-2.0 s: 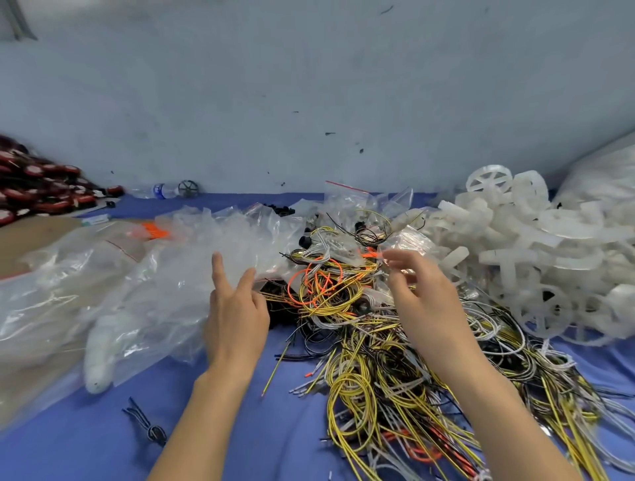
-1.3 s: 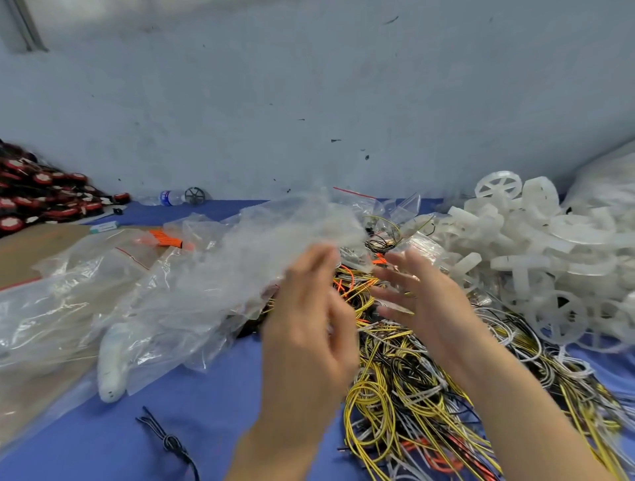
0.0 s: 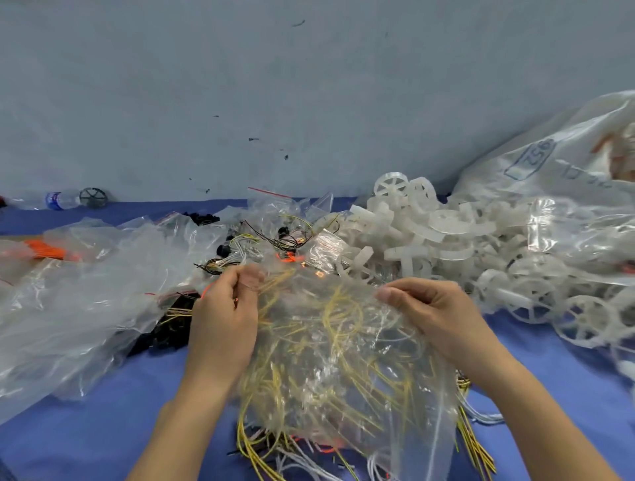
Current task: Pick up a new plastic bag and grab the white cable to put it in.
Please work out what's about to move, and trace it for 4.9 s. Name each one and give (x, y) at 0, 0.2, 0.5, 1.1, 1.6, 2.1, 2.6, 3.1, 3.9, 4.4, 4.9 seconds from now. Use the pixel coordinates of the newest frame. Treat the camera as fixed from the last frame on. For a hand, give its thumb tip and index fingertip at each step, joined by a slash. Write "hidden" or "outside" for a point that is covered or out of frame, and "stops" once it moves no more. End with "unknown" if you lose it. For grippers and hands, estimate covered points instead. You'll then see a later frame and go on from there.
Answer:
clear plastic zip bag: (347, 362) (375, 288) (427, 281) (433, 339) (441, 338) (442, 335) (464, 341) (464, 348) (460, 335) (455, 352) (461, 359)
left hand: (255, 267)/(265, 280) (260, 265)/(256, 259) (332, 302)/(346, 314) (320, 314)/(328, 307) (345, 318)/(348, 303) (370, 321)/(374, 322) (405, 332)/(401, 344) (406, 333)/(402, 346) (389, 322)/(394, 320) (414, 342)/(417, 339) (400, 359)/(414, 351)
right hand: (382, 290)/(376, 296) (448, 258)/(437, 270) (437, 322)/(427, 322) (371, 302)/(364, 311) (388, 337)/(383, 317) (420, 322)/(407, 310) (395, 311)/(395, 306) (395, 305)/(391, 320) (401, 315)/(412, 331) (394, 340)/(405, 351) (391, 335)/(403, 322)

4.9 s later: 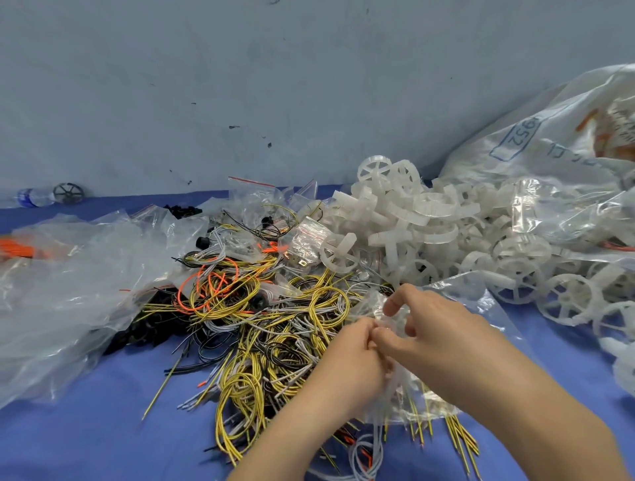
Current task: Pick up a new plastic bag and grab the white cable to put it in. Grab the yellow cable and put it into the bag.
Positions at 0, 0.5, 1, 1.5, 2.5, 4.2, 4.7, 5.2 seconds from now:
clear plastic zip bag: (442, 342) (444, 349) (443, 351) (447, 352) (473, 339) (464, 361) (482, 372) (478, 375)
coiled yellow cable: hidden (244, 279) (239, 265) (273, 288) (388, 370) hidden (535, 355) (530, 357)
left hand: (382, 346)/(397, 336) (229, 301)/(237, 288) (217, 261)/(221, 256) (248, 280)/(262, 278) (393, 330)/(410, 344) (420, 313)/(429, 311) (296, 294)/(306, 295) (292, 296)/(305, 295)
right hand: (370, 321)/(383, 307) (371, 292)/(370, 297) (372, 278)/(366, 291) (364, 288)/(372, 298) (373, 307)/(373, 302) (435, 290)/(416, 296) (389, 297)/(386, 328) (378, 296)/(372, 329)

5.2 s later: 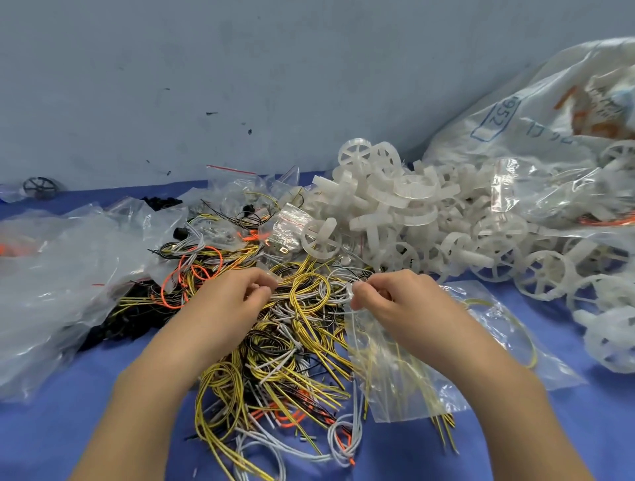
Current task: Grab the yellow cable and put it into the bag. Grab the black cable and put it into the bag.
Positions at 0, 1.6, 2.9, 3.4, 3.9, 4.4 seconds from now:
clear plastic zip bag: (451, 352) (444, 354) (449, 350) (439, 355) (414, 352) (398, 353)
coiled yellow cable: (501, 332) (483, 324) hidden hidden (487, 321) (463, 326)
coiled white cable: (316, 291) (343, 331) hidden hidden hidden hidden
left hand: (269, 283)/(283, 282) (342, 317)/(349, 334) unknown
right hand: (354, 279)/(349, 312) (387, 310)/(364, 337) (379, 308)/(348, 335) (369, 306)/(344, 335) (349, 284)/(318, 296) (356, 301)/(314, 332)

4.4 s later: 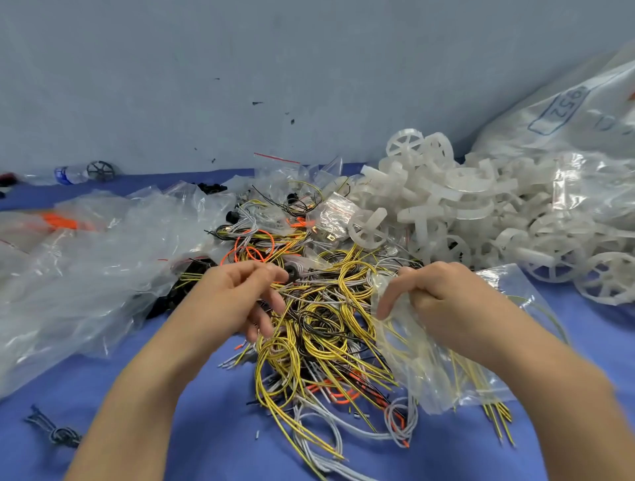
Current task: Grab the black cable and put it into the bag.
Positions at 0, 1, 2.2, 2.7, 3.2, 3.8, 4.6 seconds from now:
clear plastic zip bag: (461, 342) (467, 343) (508, 351) (526, 355) (506, 349) (480, 356) (481, 359)
coiled yellow cable: (536, 319) (539, 325) (572, 340) (576, 340) (558, 345) (537, 354) (535, 354)
coiled white cable: hidden hidden hidden (563, 339) (546, 347) (516, 356) (517, 357)
left hand: (274, 268)/(289, 279) (306, 296)/(317, 295) (450, 322)/(481, 329) unknown
right hand: (415, 289)/(374, 315) (426, 299)/(408, 324) (428, 302)/(428, 322) (431, 299)/(434, 318) (421, 291)/(416, 308) (401, 307)/(398, 326) (406, 308)/(404, 327)

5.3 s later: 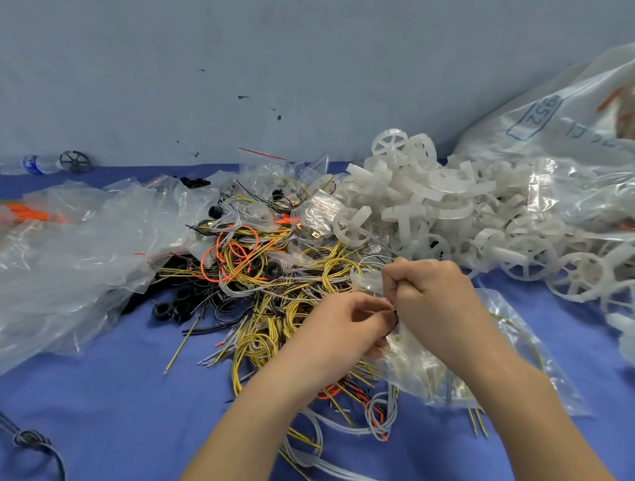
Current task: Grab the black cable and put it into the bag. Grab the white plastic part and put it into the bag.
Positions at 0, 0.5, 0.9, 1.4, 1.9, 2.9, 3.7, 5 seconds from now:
clear plastic zip bag: (466, 352) (477, 341) (481, 345) (477, 348) (456, 349) (457, 346) (464, 331) (474, 316)
coiled yellow cable: (518, 345) (540, 338) (542, 339) (533, 342) (498, 370) (509, 375) (537, 334) (552, 330)
coiled white cable: (508, 342) (515, 342) (520, 342) (526, 342) hidden hidden hidden hidden
white plastic spoked wheel: (353, 226) (353, 226) (353, 226) (353, 226) (354, 224) (373, 189) (382, 343) (497, 286)
left hand: (392, 313)/(403, 314) (433, 312)/(453, 311) (381, 303)/(413, 295) (346, 242)/(364, 236) (375, 239)/(373, 213) (356, 183)/(365, 188) (371, 276)/(378, 289) unknown
right hand: (401, 286)/(398, 305) (423, 272)/(418, 291) (423, 280)/(418, 294) (421, 296)/(404, 309) (397, 289)/(395, 299) (410, 295)/(401, 299) (373, 273)/(392, 282) (369, 278)/(374, 285)

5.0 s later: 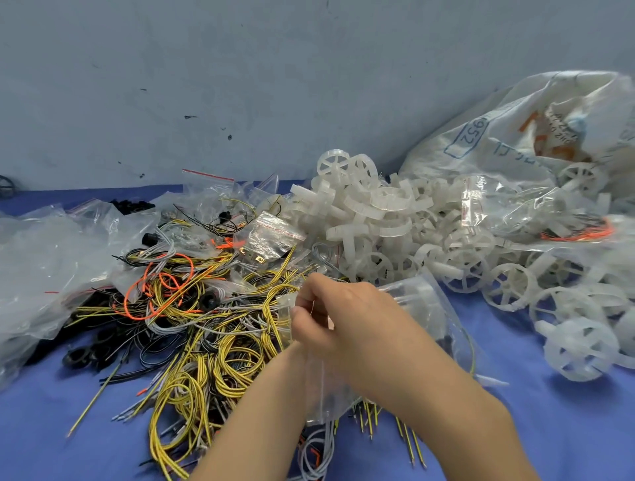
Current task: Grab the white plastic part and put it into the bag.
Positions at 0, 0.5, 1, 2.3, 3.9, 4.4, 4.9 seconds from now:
coiled yellow cable: (466, 352) (455, 344) (454, 347) (463, 353) (463, 352) (462, 356) hidden
white plastic spoked wheel: (364, 207) (364, 207) (364, 207) (345, 219) hidden hidden hidden
right hand: (291, 309)/(299, 316) (306, 295)/(313, 302) (310, 290)/(317, 297) (321, 322)/(326, 328) (300, 283)/(313, 291) (301, 294)/(312, 302) (309, 286)/(319, 294)

